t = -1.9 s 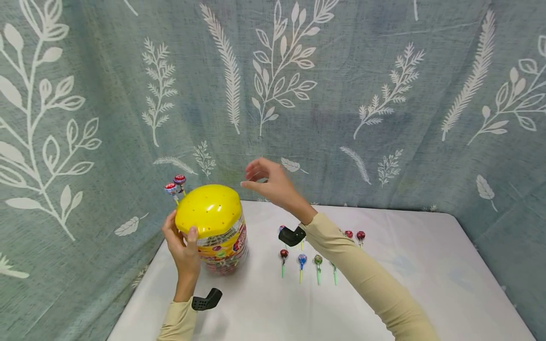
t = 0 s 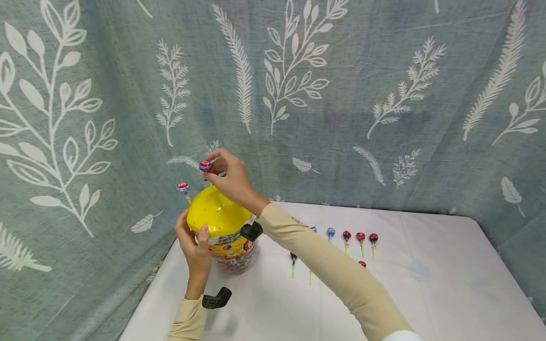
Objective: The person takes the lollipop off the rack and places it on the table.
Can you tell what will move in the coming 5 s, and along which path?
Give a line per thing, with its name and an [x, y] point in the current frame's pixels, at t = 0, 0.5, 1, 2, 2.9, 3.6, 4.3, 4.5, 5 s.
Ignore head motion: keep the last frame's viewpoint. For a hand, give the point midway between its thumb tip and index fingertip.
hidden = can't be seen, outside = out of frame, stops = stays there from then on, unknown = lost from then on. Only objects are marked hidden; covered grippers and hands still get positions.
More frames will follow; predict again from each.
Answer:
purple lollipop with yellow stick: [206, 169] [241, 169] [287, 180] [367, 226] [376, 257] [377, 267] stops
right hand: [195, 168] [229, 169] [274, 180] [352, 224] [363, 255] [366, 265] [344, 240] [330, 232] [304, 216]

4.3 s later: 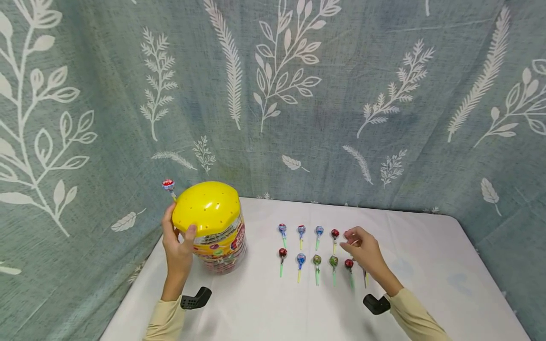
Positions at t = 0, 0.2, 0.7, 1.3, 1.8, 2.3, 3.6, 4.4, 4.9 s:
blue and red lollipop with yellow stick: [169, 186] [169, 186] [169, 186] [169, 186] [169, 186] [169, 186] [197, 169] [250, 168] [277, 173]
right hand: [333, 239] [319, 231] [294, 215] [256, 197] [212, 184] [166, 184] [186, 168] [240, 168] [265, 172]

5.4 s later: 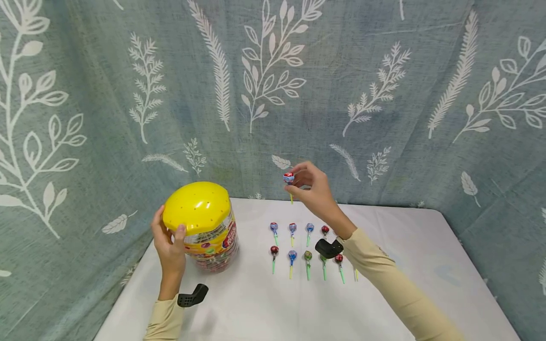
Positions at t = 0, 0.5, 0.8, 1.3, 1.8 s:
blue and red lollipop with yellow stick: [289, 180] [311, 190] [325, 194] [349, 206] [365, 223]
right hand: [278, 180] [300, 191] [314, 195] [337, 206] [353, 221]

